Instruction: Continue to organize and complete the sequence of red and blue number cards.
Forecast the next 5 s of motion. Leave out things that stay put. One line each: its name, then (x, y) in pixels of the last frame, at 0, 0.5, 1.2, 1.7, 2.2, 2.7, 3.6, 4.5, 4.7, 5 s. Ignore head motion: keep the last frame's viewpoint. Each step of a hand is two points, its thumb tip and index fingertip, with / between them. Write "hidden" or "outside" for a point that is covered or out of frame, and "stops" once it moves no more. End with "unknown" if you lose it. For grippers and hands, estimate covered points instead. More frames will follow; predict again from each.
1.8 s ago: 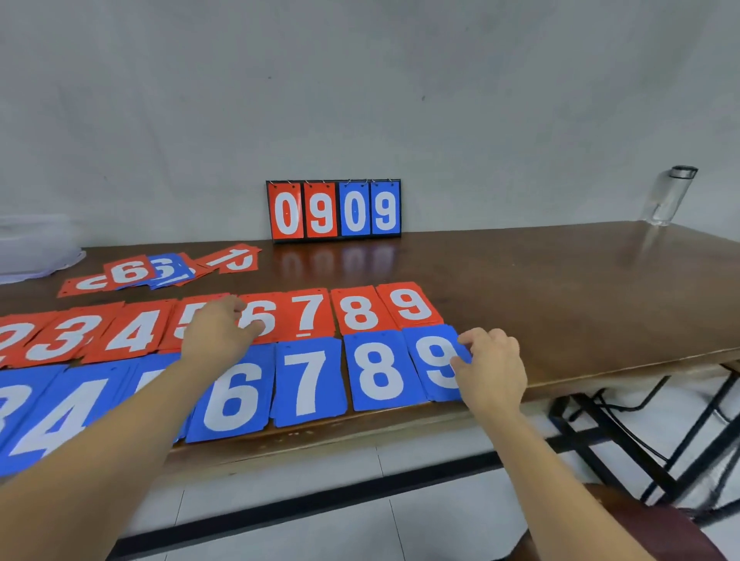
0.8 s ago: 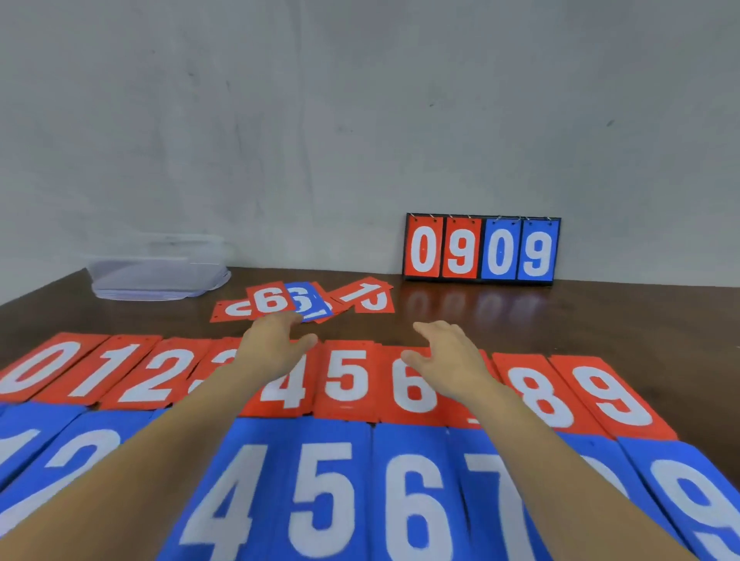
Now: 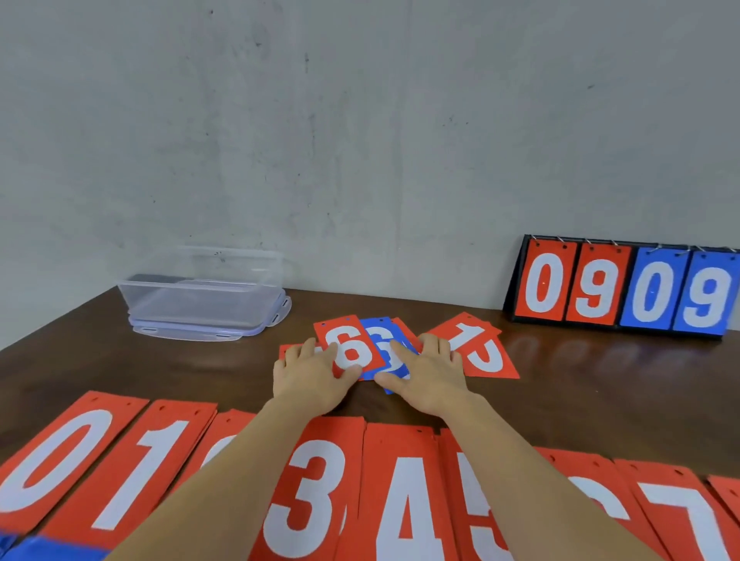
red number 6 card: (348, 346) (351, 362) (358, 358) (359, 324) (371, 312) (389, 353) (599, 503) (593, 508) stops
blue number 6 card: (384, 346) (428, 360) (421, 357) (448, 323) (478, 316) (521, 330) outside outside stops
left hand: (358, 364)/(336, 338) (347, 361)/(334, 342) (365, 376)/(346, 335) (339, 341)/(333, 320) (357, 330)/(352, 327) (381, 373)/(370, 369) (595, 530)/(569, 530) outside/(487, 489) outside/(487, 490) (484, 507)/(448, 438)
right hand: (378, 370)/(395, 335) (435, 368)/(454, 345) (411, 374)/(434, 349) (467, 349)/(470, 342) (507, 346)/(517, 344) (579, 382)/(579, 377) outside outside outside outside/(596, 494)

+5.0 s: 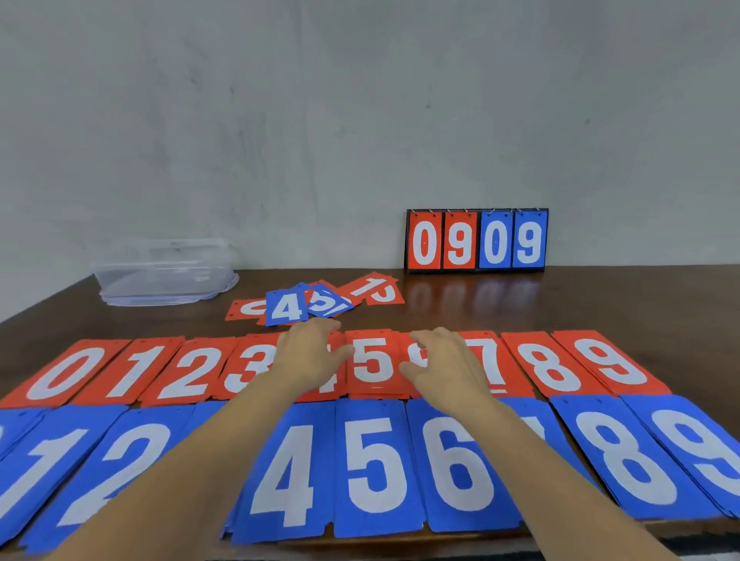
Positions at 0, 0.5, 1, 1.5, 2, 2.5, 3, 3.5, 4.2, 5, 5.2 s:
blue number 4 card: (286, 307) (287, 300) (281, 299) (289, 307) (289, 306) (292, 290) (296, 265) (336, 261) (455, 332) (421, 362) (377, 381)
blue number 3 card: (321, 301) (321, 301) (338, 302) (361, 309) (356, 312) (373, 299) (375, 275) (343, 268) (385, 344) (280, 366) (218, 395)
left hand: (352, 342)/(336, 318) (293, 318)/(284, 304) (285, 313)/(283, 311) (292, 303)/(270, 287) (291, 309)/(279, 304) (266, 296)/(272, 285) (277, 276)/(276, 275) (307, 275)/(314, 275) (387, 346)/(381, 343) (265, 379)/(259, 379) (189, 407)/(185, 410)
right hand: (399, 355)/(410, 324) (325, 314)/(332, 295) (333, 318)/(345, 306) (348, 308)/(366, 284) (343, 309)/(360, 294) (373, 298)/(390, 287) (374, 277)/(382, 277) (348, 269)/(354, 271) (482, 340)/(495, 319) (445, 385)/(448, 365) (386, 405)/(389, 383)

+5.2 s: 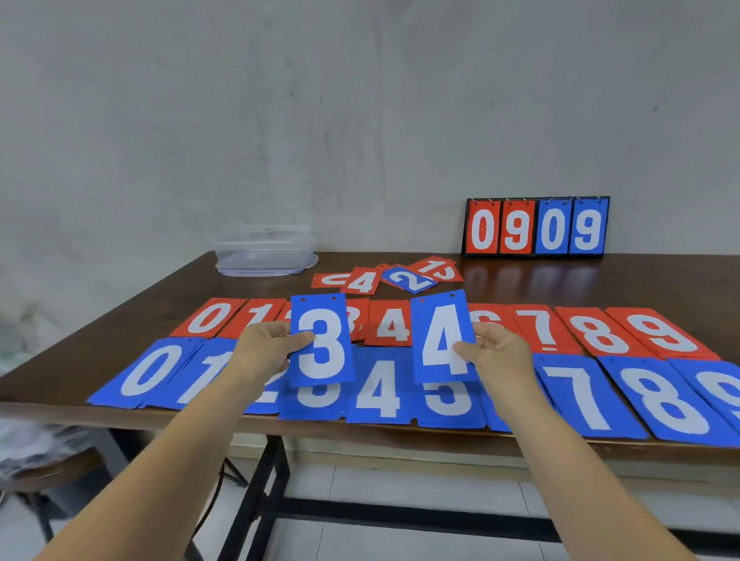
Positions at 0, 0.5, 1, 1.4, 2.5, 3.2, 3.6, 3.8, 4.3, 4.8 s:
blue number 4 card: (444, 337) (395, 372) (390, 389) stops
blue number 3 card: (320, 339) (330, 369) (327, 386) stops
red number 4 card: (362, 281) (362, 281) (362, 281) (362, 281) (364, 280) (358, 281) (354, 260) (357, 253) (370, 256) (386, 260)
blue number 2 card: (407, 279) (407, 279) (407, 279) (407, 279) (401, 274) (413, 270) (409, 253) (407, 241) (373, 236) (344, 251)
left hand: (314, 334)/(308, 338) (309, 359)/(298, 348) (317, 361)/(301, 334) (343, 322)/(329, 295) (374, 286)/(349, 275) (360, 287)/(338, 271) (341, 261)/(340, 263) (345, 253)/(343, 255) (355, 246)/(360, 251) (342, 261)/(337, 263)
right hand: (457, 344)/(459, 329) (396, 373)/(405, 354) (382, 373)/(402, 345) (393, 323)/(416, 295) (399, 282)/(415, 275) (412, 281)/(431, 267) (423, 261)/(425, 259) (417, 250)/(423, 249) (389, 241)/(393, 245) (389, 260)/(400, 249)

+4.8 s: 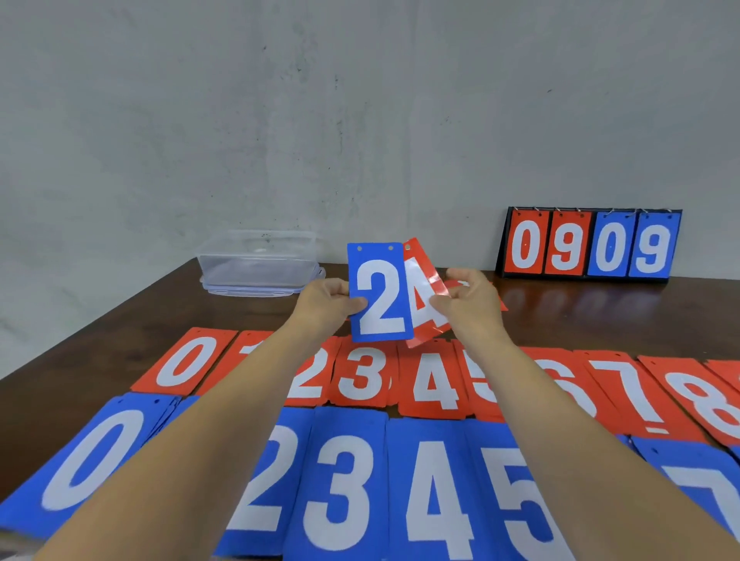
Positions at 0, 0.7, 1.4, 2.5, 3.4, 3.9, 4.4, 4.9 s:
red number 4 card: (425, 293) (428, 360) (445, 403) (430, 369) (435, 379) stops
blue number 2 card: (379, 291) (315, 351) (254, 470) (269, 462) stops
red number 0 card: (353, 307) (353, 307) (353, 307) (353, 307) (353, 307) (370, 304) (365, 302) (363, 298)
red number 3 card: (437, 303) (437, 303) (437, 303) (437, 303) (437, 303) (444, 301) (439, 300) (451, 294)
left hand: (368, 295)/(359, 296) (301, 351)/(298, 356) (235, 468)/(201, 480) (335, 389)/(318, 352) (405, 351)/(390, 319) (363, 305)/(345, 303) (366, 307)/(339, 302) (365, 312)/(337, 282)
right hand: (430, 294)/(443, 277) (443, 367)/(446, 364) (464, 405)/(473, 385) (449, 367)/(459, 357) (487, 348)/(501, 325) (447, 309)/(463, 295) (440, 311)/(459, 301) (447, 314)/(486, 285)

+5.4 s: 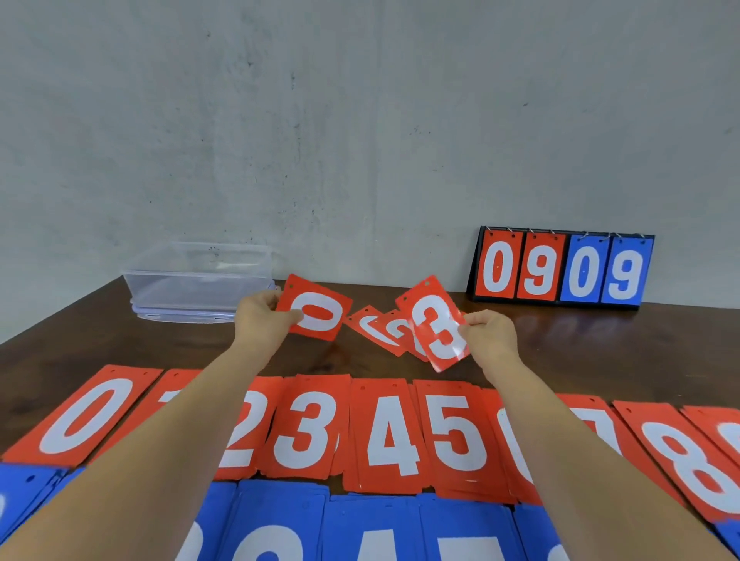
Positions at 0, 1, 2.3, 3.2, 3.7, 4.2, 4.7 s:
red number 0 card: (313, 309) (318, 305) (83, 426) (108, 408) (86, 419) stops
red number 3 card: (436, 324) (435, 297) (330, 392) (312, 418) (307, 431) stops
left hand: (303, 310)/(289, 298) (303, 286)/(299, 281) (77, 396)/(76, 382) (97, 390)/(85, 375) (147, 384)/(149, 355) (256, 359)/(261, 340) (381, 343)/(374, 338)
right hand: (460, 326)/(464, 318) (455, 310)/(458, 306) (352, 389)/(354, 395) (331, 409)/(349, 394) (316, 408)/(338, 385) (409, 387)/(427, 368) (423, 345)/(429, 324)

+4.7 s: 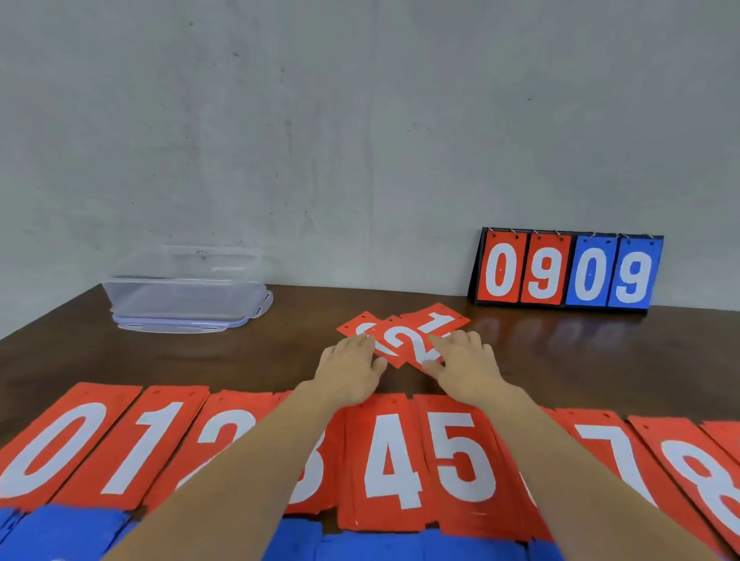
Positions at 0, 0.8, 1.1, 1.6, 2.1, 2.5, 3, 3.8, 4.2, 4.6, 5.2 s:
red number 0 card: (364, 331) (344, 357) (346, 355) (339, 340) (335, 304) (323, 307) (251, 357) outside (3, 453) outside outside
red number 2 card: (407, 341) (415, 340) (414, 343) (416, 349) (419, 316) (430, 323) (414, 367) (240, 421) (230, 439) (231, 459) (231, 459)
left hand: (380, 354)/(372, 347) (360, 370)/(334, 334) (359, 366)/(335, 335) (326, 350)/(316, 316) (324, 317)/(320, 315) (311, 320)/(307, 317) (237, 373)/(242, 376) (2, 426)/(2, 425) (24, 440)/(24, 437) (61, 429)/(73, 388) (295, 386)/(301, 352)
right hand: (424, 356)/(430, 332) (406, 358)/(426, 317) (402, 358)/(419, 331) (438, 351)/(448, 335) (437, 326)/(446, 323) (452, 336)/(456, 331) (434, 381)/(443, 369) (250, 423)/(271, 403) (253, 439)/(272, 409) (245, 441)/(265, 402) (439, 406)/(452, 387)

